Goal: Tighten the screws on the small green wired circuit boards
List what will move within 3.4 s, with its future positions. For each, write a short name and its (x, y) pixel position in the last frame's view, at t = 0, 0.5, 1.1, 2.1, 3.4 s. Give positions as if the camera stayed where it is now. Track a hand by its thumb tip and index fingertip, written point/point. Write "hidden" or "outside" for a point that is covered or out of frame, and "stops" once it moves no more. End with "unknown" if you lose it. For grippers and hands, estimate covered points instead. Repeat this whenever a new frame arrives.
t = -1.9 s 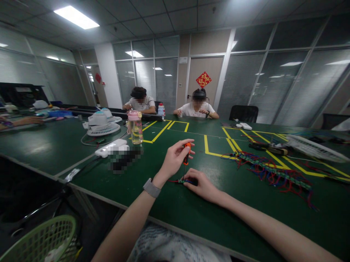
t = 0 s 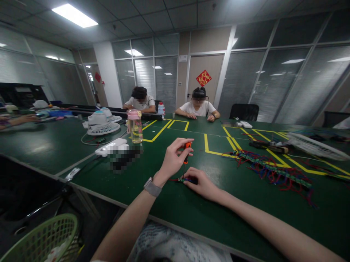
orange and black screwdriver: (186, 154) (187, 154) (187, 154) (186, 154) (169, 141)
left hand: (192, 149)/(195, 141) (192, 149)/(195, 139) (192, 149)/(195, 141) (189, 147)/(194, 139) (178, 140)/(180, 132)

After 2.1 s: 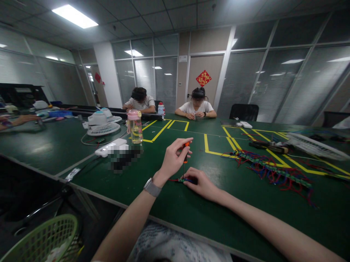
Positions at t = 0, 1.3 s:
orange and black screwdriver: (186, 154) (169, 141)
left hand: (189, 148)/(194, 139) (178, 140)/(180, 132)

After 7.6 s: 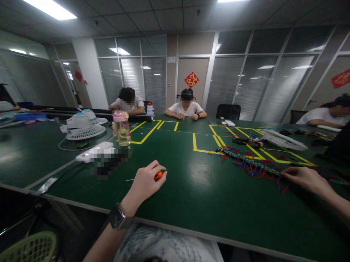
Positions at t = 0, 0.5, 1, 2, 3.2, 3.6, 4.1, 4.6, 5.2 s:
orange and black screwdriver: (155, 177) (155, 178) (155, 177) (155, 177) (162, 151) (165, 153) (167, 155) (167, 154) (175, 155)
small green wired circuit board: (220, 150) (220, 150) (220, 150) hidden (170, 177) stops
left hand: (165, 172)/(166, 171) (166, 173)/(166, 171) (165, 173)/(166, 171) (165, 173)/(166, 172) (165, 145)/(171, 148) (162, 136)/(165, 144) (164, 140)/(167, 147) (165, 141)/(168, 147) (178, 145)/(183, 141)

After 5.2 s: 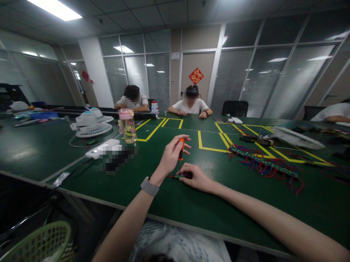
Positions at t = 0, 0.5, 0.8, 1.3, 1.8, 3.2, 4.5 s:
orange and black screwdriver: (181, 152) (178, 151) (178, 150) (176, 145) stops
small green wired circuit board: (178, 175) (178, 175) (176, 172) (175, 167) stops
left hand: (185, 142)/(190, 138) (180, 140)/(185, 137) (184, 140)/(186, 139) (181, 136)/(183, 134) (180, 137)/(183, 135) (180, 136)/(184, 132) (179, 136)/(182, 132)
right hand: (181, 179)/(177, 177) (181, 179)/(177, 176) (178, 174)/(175, 172) (177, 170)/(174, 168) (179, 170)/(174, 168) (180, 170)/(179, 168) (179, 169)/(175, 168)

